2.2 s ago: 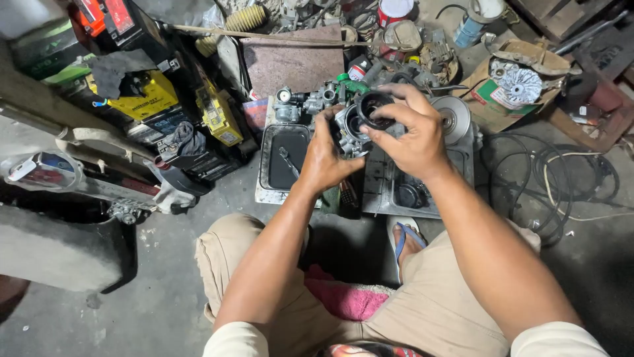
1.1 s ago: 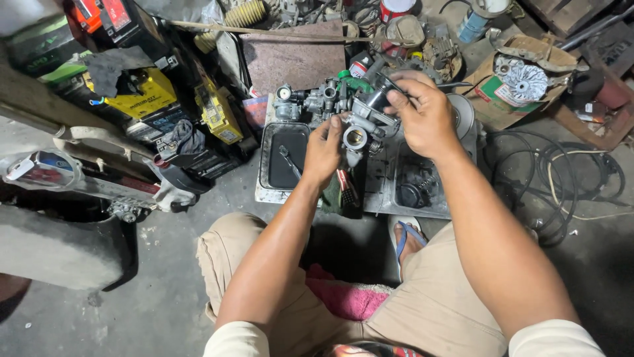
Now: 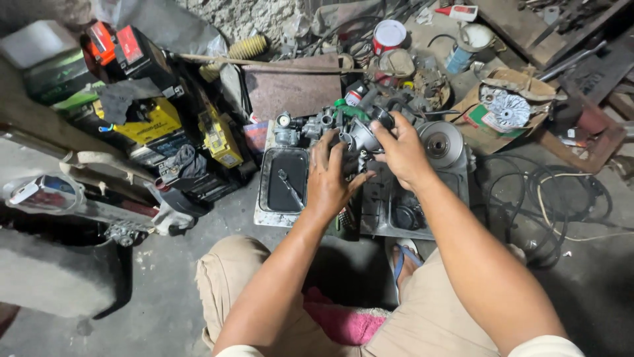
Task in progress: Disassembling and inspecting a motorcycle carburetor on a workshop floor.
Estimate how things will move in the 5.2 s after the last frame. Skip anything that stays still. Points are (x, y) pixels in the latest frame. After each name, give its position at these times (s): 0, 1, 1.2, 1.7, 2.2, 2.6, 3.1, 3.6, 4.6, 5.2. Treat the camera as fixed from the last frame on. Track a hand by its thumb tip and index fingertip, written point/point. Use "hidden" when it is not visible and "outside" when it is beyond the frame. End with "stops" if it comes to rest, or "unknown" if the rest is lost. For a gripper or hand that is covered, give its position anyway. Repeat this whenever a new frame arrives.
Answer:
silver carburetor body: (359, 141) (371, 140) (368, 140) (369, 146) (361, 142) (362, 144) (360, 145) (349, 154) (351, 150) (352, 147)
black rubber diaphragm with slide: (381, 123) (404, 112) (400, 109) (402, 118) (396, 114) (398, 115) (397, 117) (387, 126) stops
left hand: (374, 174)/(347, 144) (357, 145)/(349, 138) (355, 148)/(346, 143) (367, 159)/(351, 147) (346, 151)/(341, 146) (351, 154)/(342, 147) (343, 151)/(341, 146) (316, 147)/(332, 143) (324, 150)/(330, 144) (332, 142)/(332, 149)
right hand: (374, 123)/(375, 121) (411, 102)/(405, 100) (409, 109)/(408, 109) (404, 109)/(407, 116) (401, 114)/(399, 116) (400, 113)/(399, 116) (399, 115)/(397, 117) (394, 130)/(396, 131) (386, 129)/(399, 142) (385, 125)/(398, 137)

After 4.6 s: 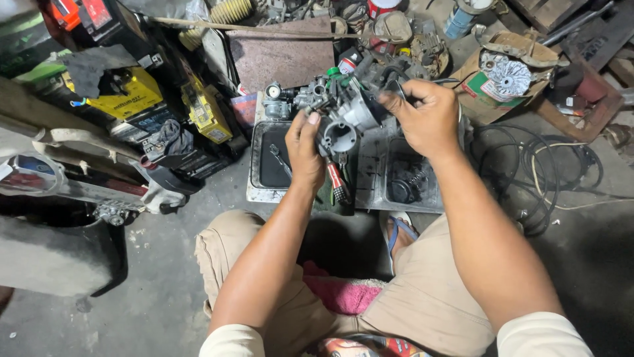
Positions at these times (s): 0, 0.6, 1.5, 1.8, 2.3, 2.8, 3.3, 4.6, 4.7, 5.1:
silver carburetor body: (344, 119) (345, 116) (331, 131) (331, 128) (337, 119) (336, 114) (330, 119) (342, 121) (343, 122) (338, 117)
black rubber diaphragm with slide: (387, 96) (386, 95) (379, 109) (375, 109) (382, 102) (374, 101) (369, 102) (383, 107) (384, 108) (377, 103)
left hand: (315, 119)/(321, 113) (323, 110)/(323, 118) (296, 123)/(315, 108) (304, 123)/(315, 103) (310, 113)/(316, 107) (305, 114)/(313, 108) (299, 114)/(310, 107) (318, 117)/(316, 109) (323, 116)/(318, 108) (306, 113)/(318, 112)
right hand: (381, 94)/(395, 109) (381, 89)/(395, 104) (378, 110)/(388, 116) (372, 111)/(388, 119) (376, 100)/(392, 109) (377, 108)/(378, 106) (377, 122)/(377, 111) (381, 109)/(388, 116) (379, 106)/(390, 127) (381, 113)/(383, 105)

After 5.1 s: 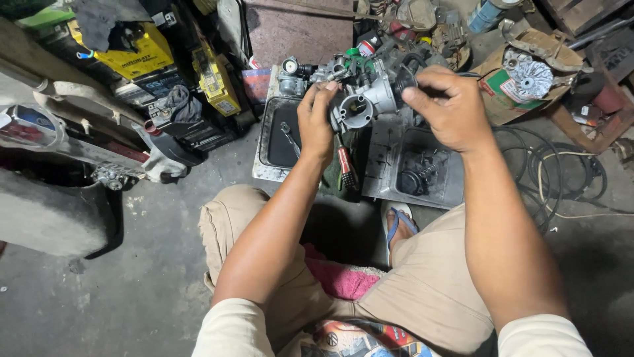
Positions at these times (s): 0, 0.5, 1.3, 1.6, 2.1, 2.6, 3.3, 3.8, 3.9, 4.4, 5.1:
silver carburetor body: (361, 97) (344, 104) (348, 101) (360, 98) (353, 100) (355, 100) (360, 99) (359, 100) (360, 100) (356, 95) (367, 102)
black rubber diaphragm with slide: (404, 85) (388, 85) (389, 85) (401, 86) (396, 83) (401, 82) (403, 89) (399, 85) (400, 86) (392, 85) (404, 92)
left hand: (328, 89)/(339, 90) (311, 92)/(338, 85) (316, 95)/(330, 79) (334, 91)/(336, 78) (316, 93)/(320, 75) (321, 97)/(336, 76) (328, 100)/(338, 78) (326, 97)/(338, 76) (327, 98)/(339, 76) (321, 92)/(332, 80) (338, 95)/(340, 83)
right hand: (407, 96)/(410, 89) (397, 105)/(397, 93) (390, 99)/(397, 101) (401, 90)/(409, 102) (401, 101)/(409, 88) (401, 102)/(409, 90) (410, 85)/(419, 101) (399, 91)/(408, 103) (400, 92)/(409, 106) (406, 101)/(394, 102) (404, 94)/(397, 92)

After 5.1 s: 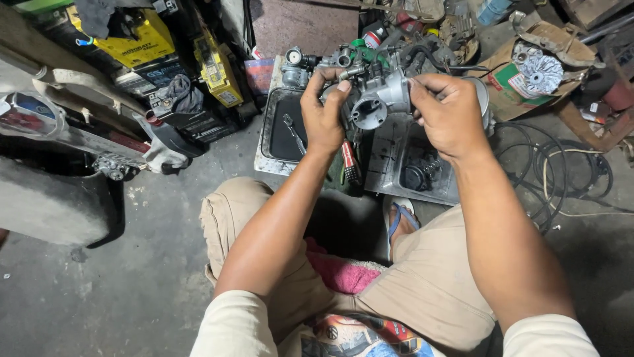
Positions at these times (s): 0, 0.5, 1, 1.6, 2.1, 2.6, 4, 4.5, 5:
silver carburetor body: (373, 96) (370, 93) (368, 92) (377, 98) (367, 93) (369, 96) (362, 94) (373, 81) (376, 83)
black rubber diaphragm with slide: (411, 87) (406, 85) (405, 86) (414, 94) (404, 87) (407, 94) (399, 94) hidden hidden
left hand: (344, 89)/(346, 76) (337, 83)/(342, 79) (333, 82)/(343, 78) (351, 89)/(348, 77) (333, 83)/(343, 78) (337, 82)/(347, 80) (336, 76)/(343, 78) (349, 78)/(343, 77) (358, 83)/(346, 77)
right hand: (411, 89)/(404, 87) (409, 97)/(402, 86) (411, 98)/(406, 89) (414, 92)/(406, 97) (409, 92)/(405, 97) (404, 102)/(398, 100) (396, 97)/(392, 98) (379, 105)/(402, 60) (378, 105)/(404, 79)

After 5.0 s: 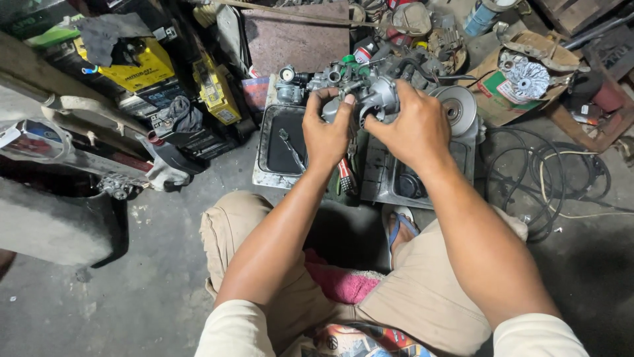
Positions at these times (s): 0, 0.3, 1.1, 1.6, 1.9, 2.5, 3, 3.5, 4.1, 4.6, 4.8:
silver carburetor body: (367, 97) (367, 97) (355, 97) (372, 103) (386, 106) (447, 105) (444, 110) (430, 109) (427, 105) (405, 96) (396, 91)
black rubber diaphragm with slide: hidden hidden (378, 86) (389, 95) (403, 102) (452, 106) (448, 106) (436, 104) (431, 101) (410, 91) (401, 86)
left hand: (349, 98)/(338, 92) (349, 98)/(338, 95) (318, 89)/(342, 84) (331, 89)/(364, 83) (337, 82)/(381, 76) (382, 83)/(420, 94) (439, 92)/(437, 98) (426, 91)/(417, 102) (418, 88)/(409, 100) (392, 79)/(385, 87) (382, 74)/(378, 83)
right hand: (369, 118)/(393, 92) (372, 114)/(392, 80) (399, 109)/(401, 57) (385, 137)/(396, 74) (376, 133)/(431, 63) (431, 128)/(508, 62) (468, 106)/(494, 52) (430, 151)/(438, 154) (420, 158)/(438, 150) (430, 147)/(441, 149) (418, 149)/(433, 148)

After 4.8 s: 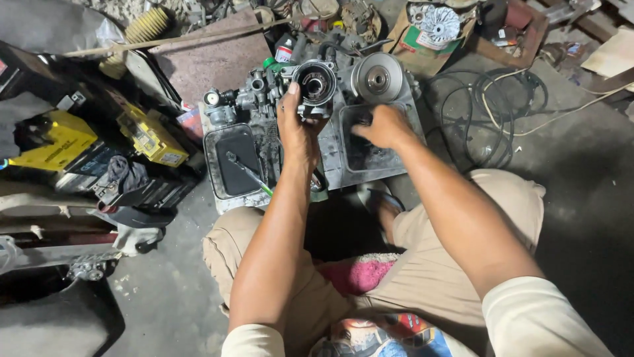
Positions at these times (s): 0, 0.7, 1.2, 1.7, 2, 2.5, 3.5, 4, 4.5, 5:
silver carburetor body: (312, 89) (307, 89) (304, 90) (298, 91) (296, 92) (294, 93) (277, 99) (279, 96) stops
black rubber diaphragm with slide: (314, 83) (308, 83) (305, 85) (299, 85) (297, 87) (294, 87) (288, 93) (296, 93) hidden hidden
round black carburetor cap: (361, 147) (358, 149) (364, 140) (358, 137) (332, 134) (333, 117) (336, 93) (311, 89) (291, 94) (284, 93)
metal coil spring: hidden (353, 128) hidden hidden hidden hidden (314, 91) hidden hidden hidden
clear plastic parts tray: (374, 139) (374, 139) (379, 148) (379, 150) (356, 150) stops
left hand: (291, 80)/(294, 86) (285, 80)/(289, 86) (282, 81)/(289, 89) (276, 81)/(282, 90) (273, 82)/(280, 90) (270, 85)/(276, 93) (274, 93)/(250, 96) (289, 98)/(255, 90) (274, 103)/(261, 90) (272, 101)/(257, 86)
right hand: (358, 131)/(372, 125) (355, 151)/(359, 132) (348, 133)/(370, 136) (344, 129)/(353, 129) (323, 130)/(337, 128) (334, 103)/(346, 104) (326, 120)/(325, 75) (303, 109)/(316, 65) (286, 118)/(293, 63) (281, 118)/(288, 66)

